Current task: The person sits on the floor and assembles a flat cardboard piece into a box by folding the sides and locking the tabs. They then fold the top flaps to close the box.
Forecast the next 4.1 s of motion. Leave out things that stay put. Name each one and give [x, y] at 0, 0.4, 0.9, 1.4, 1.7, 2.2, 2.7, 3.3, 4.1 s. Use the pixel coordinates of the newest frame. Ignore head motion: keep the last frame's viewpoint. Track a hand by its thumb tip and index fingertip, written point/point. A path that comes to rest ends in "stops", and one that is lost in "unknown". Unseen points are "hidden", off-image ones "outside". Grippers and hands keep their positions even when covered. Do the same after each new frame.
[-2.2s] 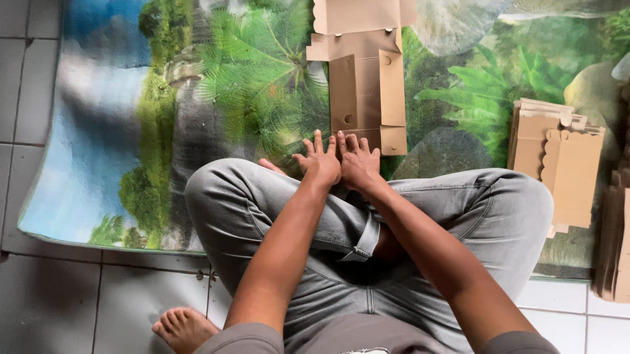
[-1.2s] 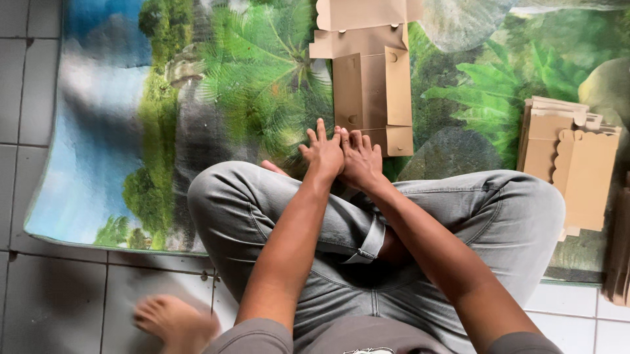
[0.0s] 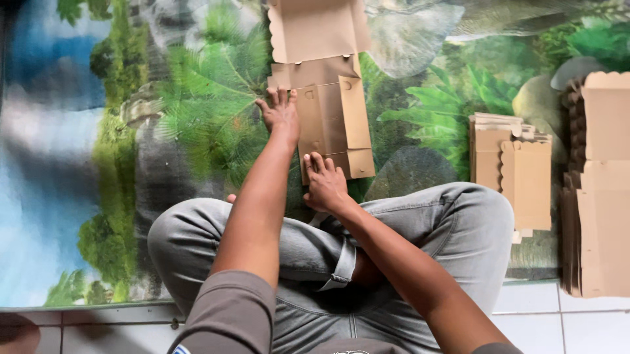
brown cardboard box with scalloped lid: [323, 84] [323, 85] [322, 84] [319, 85] [319, 86] [317, 97] [324, 98] [324, 96] [327, 91]
left hand: [286, 109]/[294, 92] [297, 142]/[297, 122] [306, 162]/[301, 151] [309, 185]/[301, 168] [312, 194]/[305, 177] [291, 159]/[283, 157] [289, 117]/[280, 100] [311, 110]/[296, 91] [313, 120]/[298, 101]
right hand: [305, 198]/[307, 157] [307, 198]/[307, 157] [309, 198]/[307, 158] [309, 195]/[310, 160] [309, 194]/[309, 160] [313, 208]/[309, 174] stops

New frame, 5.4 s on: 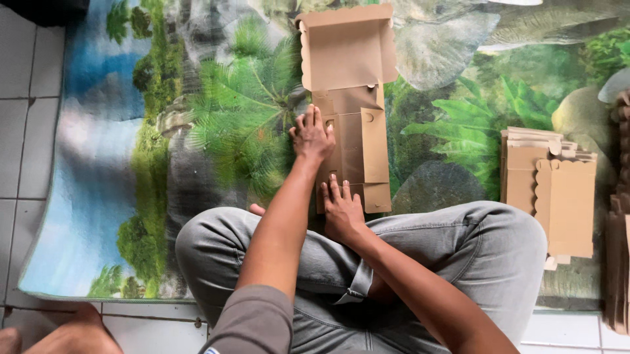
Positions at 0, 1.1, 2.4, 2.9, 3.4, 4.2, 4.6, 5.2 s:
brown cardboard box with scalloped lid: [348, 108] [341, 119] [341, 119] [338, 121] stops
left hand: [330, 127]/[317, 107] [312, 185]/[316, 177] [311, 162]/[298, 160] [348, 195]/[344, 189] [379, 187]/[370, 184] [381, 175]/[379, 178] stops
right hand: [333, 223]/[324, 185] [384, 195]/[372, 176] [377, 170]/[386, 174] [375, 171]/[384, 177] [374, 173]/[389, 179] [395, 165]/[407, 158] [390, 174]/[388, 176] [385, 172]/[386, 176]

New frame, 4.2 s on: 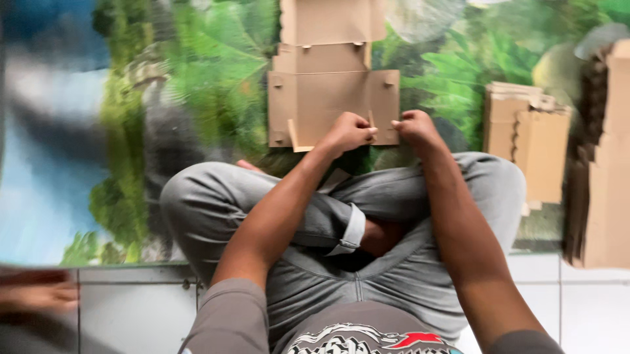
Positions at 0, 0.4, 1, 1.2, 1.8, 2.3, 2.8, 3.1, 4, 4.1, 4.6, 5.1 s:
brown cardboard box with scalloped lid: [333, 69] [331, 70] [330, 71] [330, 71] [329, 70] [329, 71] [329, 71] [329, 71] [329, 63] [329, 63] [330, 62] [348, 65]
left hand: [375, 133]/[373, 136] [372, 133]/[370, 137] [371, 132]/[370, 137] [371, 132]/[370, 136] [374, 132]/[371, 136] [371, 131]/[371, 134] [372, 135]/[372, 129] [375, 132]/[373, 127] [363, 133]/[369, 130] [363, 133]/[371, 132] [368, 130]/[377, 132] [306, 115]/[289, 98]
right hand: [388, 124]/[399, 118] [384, 132]/[382, 134] [379, 130]/[381, 134] [379, 129]/[380, 135] [377, 130]/[379, 136] [375, 131]/[376, 136] [377, 131]/[378, 129] [369, 132]/[373, 131] [372, 138]/[372, 136] [372, 138]/[372, 136] [374, 134]/[376, 132] [400, 129]/[411, 126]

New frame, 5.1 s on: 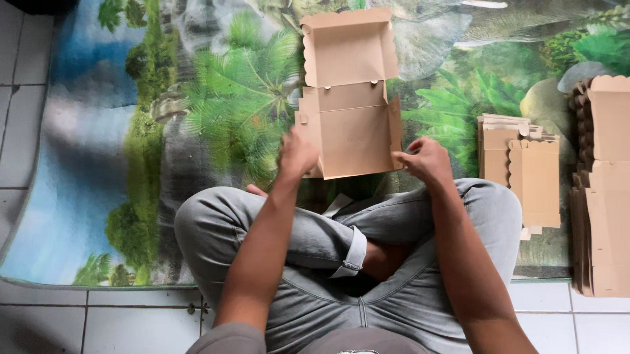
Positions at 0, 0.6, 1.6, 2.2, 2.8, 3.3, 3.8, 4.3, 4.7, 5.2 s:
left hand: [311, 145]/[297, 130] [316, 168]/[315, 165] [330, 165]/[324, 154] [337, 169]/[330, 158] [338, 168]/[330, 157] [338, 172]/[330, 159] [341, 168]/[333, 159] [336, 167]/[328, 156] [338, 169]/[329, 159] [340, 159]/[331, 162]
right hand: [398, 157]/[408, 154] [326, 170]/[333, 163] [331, 168]/[336, 164] [337, 163]/[339, 159] [338, 166]/[339, 159] [340, 165]/[340, 160] [340, 163]/[339, 157] [336, 166]/[333, 157] [338, 170]/[333, 159] [337, 169]/[334, 164]

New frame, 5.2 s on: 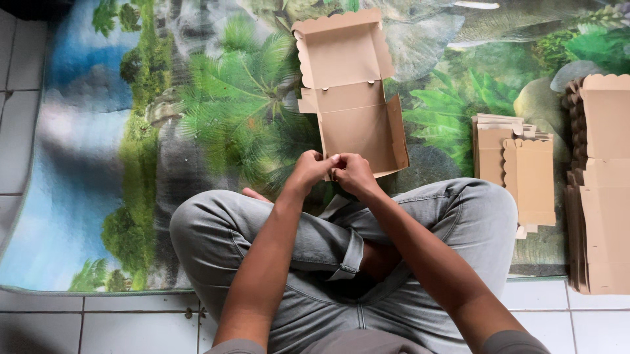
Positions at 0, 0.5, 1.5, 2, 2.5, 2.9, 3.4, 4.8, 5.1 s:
brown cardboard box with scalloped lid: [348, 100] [347, 101] [344, 104] [339, 113] [340, 111] [338, 113] [337, 120] stops
left hand: [336, 159]/[327, 162] [328, 165]/[325, 169] [321, 166]/[314, 165] [315, 131]/[280, 122] [303, 124]/[309, 114] [299, 125]/[305, 116] [340, 118]/[334, 110] [367, 126]/[369, 128] [366, 121]/[371, 127]
right hand: [332, 169]/[330, 164] [335, 171]/[334, 164] [346, 151]/[343, 135] [373, 110]/[384, 104] [362, 107]/[370, 93] [371, 92]/[367, 91] [391, 95]/[369, 109] [375, 130]/[378, 118] [373, 128]/[376, 120]

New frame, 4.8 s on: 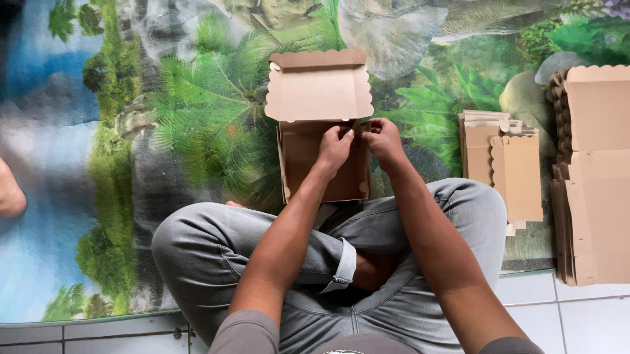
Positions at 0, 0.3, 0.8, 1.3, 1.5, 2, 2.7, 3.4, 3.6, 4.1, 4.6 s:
left hand: [352, 131]/[355, 132] [351, 125]/[356, 131] [359, 129]/[357, 133] [353, 137]/[354, 137] [351, 148]/[351, 143] [356, 148]/[361, 142] [283, 128]/[282, 121] [275, 128]/[277, 120] [277, 124]/[275, 119] [284, 128]/[280, 123] [277, 133]/[279, 125]
right hand: [360, 134]/[363, 122] [359, 133]/[361, 123] [360, 130]/[358, 128] [359, 134]/[358, 128] [360, 136]/[358, 129] [366, 131]/[369, 128] [279, 121]/[286, 130] [288, 121]/[289, 125] [289, 122]/[290, 126] [288, 121]/[288, 126] [285, 125]/[288, 126]

